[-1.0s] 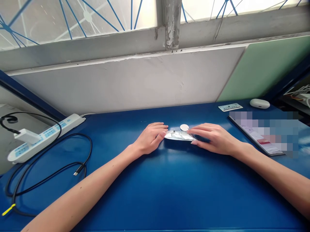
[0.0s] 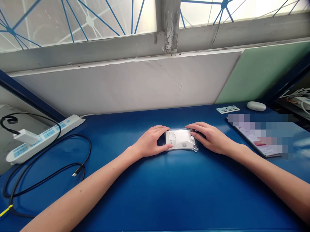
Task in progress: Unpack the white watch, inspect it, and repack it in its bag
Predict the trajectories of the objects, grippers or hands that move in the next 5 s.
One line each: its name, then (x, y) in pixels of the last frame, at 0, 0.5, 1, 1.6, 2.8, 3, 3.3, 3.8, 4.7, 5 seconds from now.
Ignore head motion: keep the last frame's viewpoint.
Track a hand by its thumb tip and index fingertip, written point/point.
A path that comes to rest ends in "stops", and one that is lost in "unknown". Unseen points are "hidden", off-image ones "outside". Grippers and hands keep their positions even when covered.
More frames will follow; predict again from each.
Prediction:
clear plastic bag with white card and round tag: (181, 140) (181, 139) (180, 139) (179, 140) (179, 141) (179, 140) (178, 140) (176, 137) stops
left hand: (172, 147)/(172, 130) (174, 153)/(172, 132) (173, 147)/(171, 128) (174, 153)/(173, 130) (172, 152)/(173, 133) (172, 151)/(173, 133) (170, 151)/(172, 133) (169, 146)/(170, 130) stops
right hand: (192, 134)/(185, 129) (192, 147)/(184, 129) (193, 148)/(185, 129) (184, 142)/(178, 131) (189, 136)/(180, 123) (189, 137)/(180, 122) (192, 136)/(179, 132) (193, 136)/(185, 134) (189, 142)/(183, 137) (187, 141)/(183, 137)

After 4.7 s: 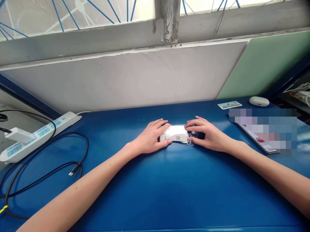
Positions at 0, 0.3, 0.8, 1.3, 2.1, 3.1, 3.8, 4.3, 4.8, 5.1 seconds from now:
white wristwatch: hidden hidden hidden hidden hidden hidden (188, 131) (194, 130) (194, 128) (194, 125)
right hand: (189, 139)/(183, 133) (187, 138)/(183, 134) (188, 137)/(185, 133) (188, 138)/(184, 133) (189, 136)/(185, 132) (192, 135)/(187, 130) (188, 135)/(186, 129) (194, 135)/(192, 128) (194, 132)/(190, 129) (199, 122)/(194, 122)

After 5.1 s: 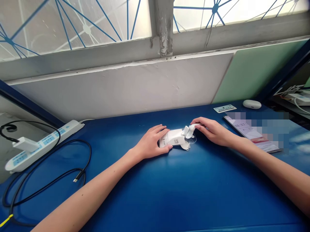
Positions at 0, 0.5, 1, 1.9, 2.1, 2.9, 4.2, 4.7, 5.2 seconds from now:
clear plastic bag with white card and round tag: (174, 138) (173, 136) (166, 137) stops
white wristwatch: (192, 129) (201, 121) (192, 132) (173, 112) (171, 115) (169, 116) (170, 114) stops
left hand: (170, 148)/(170, 131) (170, 147)/(169, 129) (174, 140)/(176, 122) (177, 128)/(185, 134) (178, 129)/(188, 136) (175, 128)/(187, 137) (175, 126)/(185, 137) (177, 126)/(179, 133) (174, 125)/(181, 134)
right hand: (196, 126)/(192, 126) (200, 115)/(195, 121) (191, 133)/(190, 137) (167, 105)/(159, 107) (169, 105)/(158, 110) (168, 105)/(156, 110) (170, 103)/(157, 109) (170, 101)/(161, 107) (168, 99)/(165, 110)

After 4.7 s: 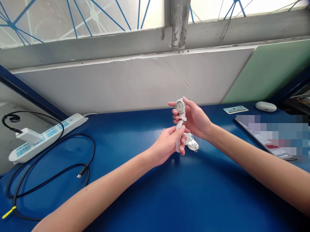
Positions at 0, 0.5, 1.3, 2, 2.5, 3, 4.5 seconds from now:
white wristwatch: (181, 110) (183, 111) (184, 113) (182, 114) (186, 111) (187, 107) (182, 119)
left hand: (189, 125)/(190, 132) (186, 124)/(192, 133) (194, 129)/(198, 138) (189, 131)/(196, 136) (187, 125)/(196, 134) (192, 132)/(189, 119) (188, 126)/(194, 136)
right hand: (182, 97)/(171, 103) (181, 95)/(175, 107) (174, 107)/(165, 109) (176, 104)/(167, 108) (182, 96)/(174, 99) (186, 88)/(176, 93) (183, 93)/(165, 108)

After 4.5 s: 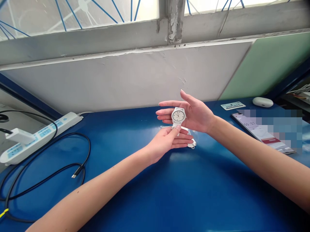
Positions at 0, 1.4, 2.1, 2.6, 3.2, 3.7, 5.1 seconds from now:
white wristwatch: (178, 117) (193, 127) (195, 131) (190, 133) (192, 133) hidden hidden
left hand: (184, 123)/(191, 134) (176, 142)/(174, 120) (178, 142)/(179, 129) (178, 145)/(177, 131) (178, 144)/(178, 130) (178, 144)/(178, 130) (179, 146)/(181, 129)
right hand: (179, 90)/(160, 105) (203, 132)/(196, 127) (203, 134)/(198, 128) (196, 138)/(189, 135) (202, 133)/(197, 134) (194, 145)/(192, 120) (194, 142)/(184, 134)

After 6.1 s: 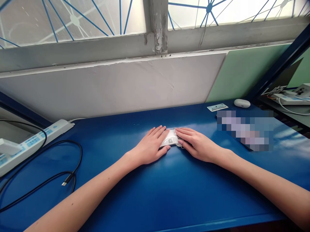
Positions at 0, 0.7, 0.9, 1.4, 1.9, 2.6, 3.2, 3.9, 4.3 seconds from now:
clear plastic bag with white card and round tag: (170, 138) (170, 138) (170, 139) (171, 137) (174, 134) (179, 141) (176, 141) (173, 138) (173, 138)
left hand: (170, 147)/(170, 131) (170, 147)/(170, 132) (170, 148)/(171, 132) (168, 146)/(172, 133) (167, 141)/(170, 130) (172, 154)/(169, 123) (172, 153)/(168, 128) (171, 153)/(164, 125) (170, 152)/(163, 126)
right hand: (180, 142)/(172, 134) (179, 143)/(173, 135) (178, 144)/(173, 135) (183, 136)/(174, 133) (187, 132)/(183, 132) (184, 126)/(180, 124) (185, 153)/(176, 126) (180, 149)/(174, 124) (177, 147)/(173, 123)

